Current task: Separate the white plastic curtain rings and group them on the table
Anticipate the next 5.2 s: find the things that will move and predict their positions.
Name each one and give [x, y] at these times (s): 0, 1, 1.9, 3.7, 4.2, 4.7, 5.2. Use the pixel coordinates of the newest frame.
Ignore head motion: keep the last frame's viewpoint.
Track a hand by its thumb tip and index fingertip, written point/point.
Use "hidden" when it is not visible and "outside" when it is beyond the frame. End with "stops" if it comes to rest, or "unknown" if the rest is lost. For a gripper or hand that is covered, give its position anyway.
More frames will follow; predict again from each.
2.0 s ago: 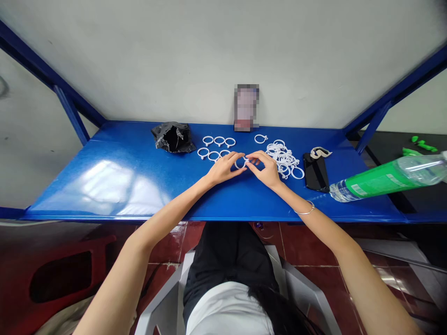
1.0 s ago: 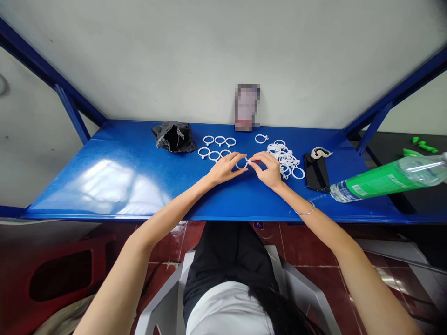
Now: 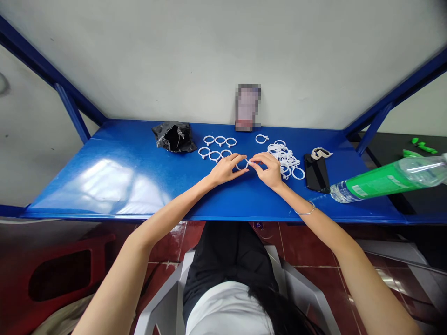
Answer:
left hand: [248, 170]/[247, 159] [246, 169]/[247, 159] [246, 168]/[246, 158] [239, 149]/[244, 160] [241, 150]/[244, 163] [242, 150]/[240, 165] [244, 152]/[243, 162]

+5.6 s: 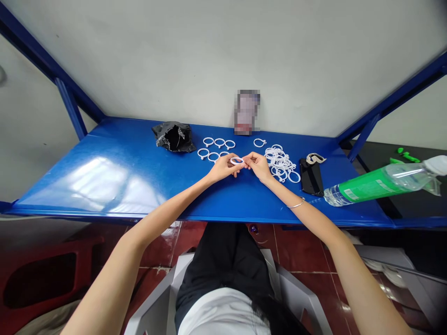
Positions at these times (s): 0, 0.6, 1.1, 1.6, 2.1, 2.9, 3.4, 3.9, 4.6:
white plastic curtain ring: [237, 161] [235, 162] [235, 163] [236, 162] [235, 161] [241, 165] [241, 171] [240, 176] [242, 164]
left hand: [247, 164]/[241, 164] [243, 158]/[236, 173] [242, 154]/[234, 174] [238, 150]/[234, 177] [236, 149]/[235, 177] [244, 160]/[237, 170] [245, 169]/[235, 178] [244, 176]/[235, 184] [243, 157]/[240, 161]
right hand: [242, 157]/[244, 161] [241, 161]/[240, 171] [241, 160]/[242, 172] [243, 157]/[242, 171] [240, 163]/[240, 165] [246, 163]/[244, 168] [243, 170]/[243, 176] [240, 176]/[242, 183] [245, 163]/[242, 170]

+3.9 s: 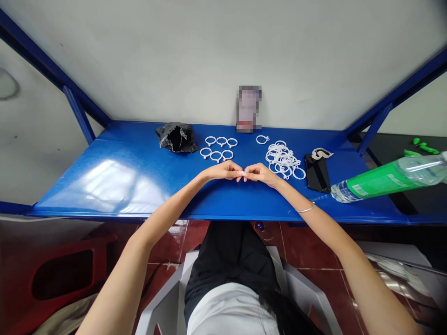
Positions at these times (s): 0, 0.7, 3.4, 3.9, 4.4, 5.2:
white plastic curtain ring: [243, 174] [244, 162] stops
left hand: [247, 174]/[238, 183] [246, 155]/[242, 159] [230, 221]/[232, 226] [232, 258]/[240, 258] [254, 167]/[252, 154] [251, 168]/[250, 159]
right hand: [243, 175]/[245, 181] [247, 162]/[245, 169] [250, 157]/[247, 156] [248, 158]/[246, 157] [249, 158]/[250, 158] [245, 160]/[244, 157]

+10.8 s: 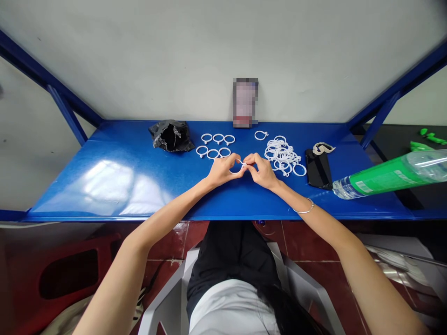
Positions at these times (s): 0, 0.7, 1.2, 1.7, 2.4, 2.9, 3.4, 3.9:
white plastic curtain ring: [237, 166] [236, 165] [236, 166] [240, 157] [239, 153] [240, 152] [240, 152] [237, 157]
left hand: [246, 168]/[238, 164] [246, 168]/[238, 164] [245, 167]/[238, 164] [246, 164]/[243, 150] [243, 159]/[242, 142] [242, 159]/[243, 143] [243, 158]/[243, 142] [244, 163]/[245, 148]

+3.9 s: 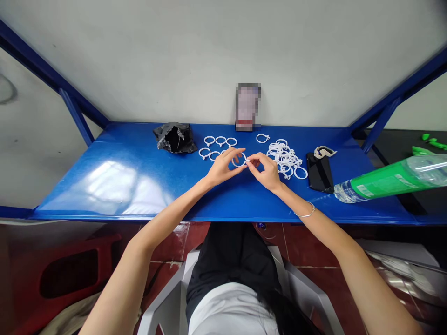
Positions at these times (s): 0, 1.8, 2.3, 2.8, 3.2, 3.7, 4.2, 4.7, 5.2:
white plastic curtain ring: [239, 159] [211, 159] stops
white plastic curtain ring: [262, 138] [262, 138] [262, 138] [263, 140] [257, 154] [245, 156] [241, 153] [244, 158] [245, 159]
left hand: [246, 165]/[247, 151] [230, 160]/[242, 155] [241, 159]/[247, 153] [259, 148]/[266, 143] [257, 155]/[256, 158] [245, 150]/[245, 152] [250, 162]/[247, 146] [251, 167]/[249, 153] [251, 168]/[249, 153]

